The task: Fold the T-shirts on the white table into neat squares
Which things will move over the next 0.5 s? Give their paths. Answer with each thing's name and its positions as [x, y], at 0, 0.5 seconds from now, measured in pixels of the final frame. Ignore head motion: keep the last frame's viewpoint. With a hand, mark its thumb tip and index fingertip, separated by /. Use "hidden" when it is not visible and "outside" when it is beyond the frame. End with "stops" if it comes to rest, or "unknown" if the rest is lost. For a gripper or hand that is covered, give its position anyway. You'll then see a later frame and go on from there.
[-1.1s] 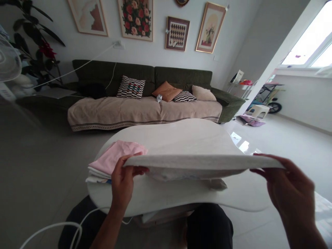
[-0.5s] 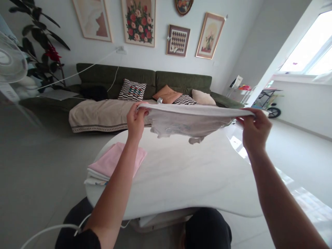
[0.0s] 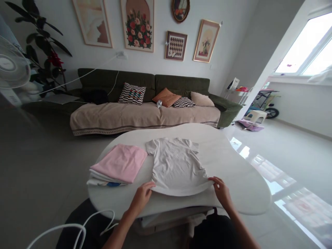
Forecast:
left hand: [149, 191]/[157, 187] [147, 199]/[155, 194]
right hand: [216, 185]/[209, 179] [216, 195]/[209, 184]

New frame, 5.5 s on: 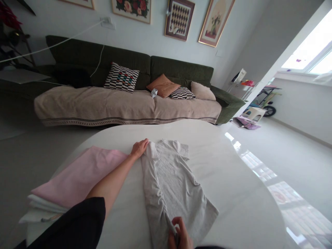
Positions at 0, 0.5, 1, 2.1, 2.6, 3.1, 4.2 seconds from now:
light grey T-shirt: [174, 185] [174, 186] [175, 187] [174, 182] [174, 182] [174, 181] [172, 193]
left hand: [149, 144]/[149, 145] [152, 147]/[152, 146] [156, 156]/[154, 149] [178, 166]/[175, 156] unknown

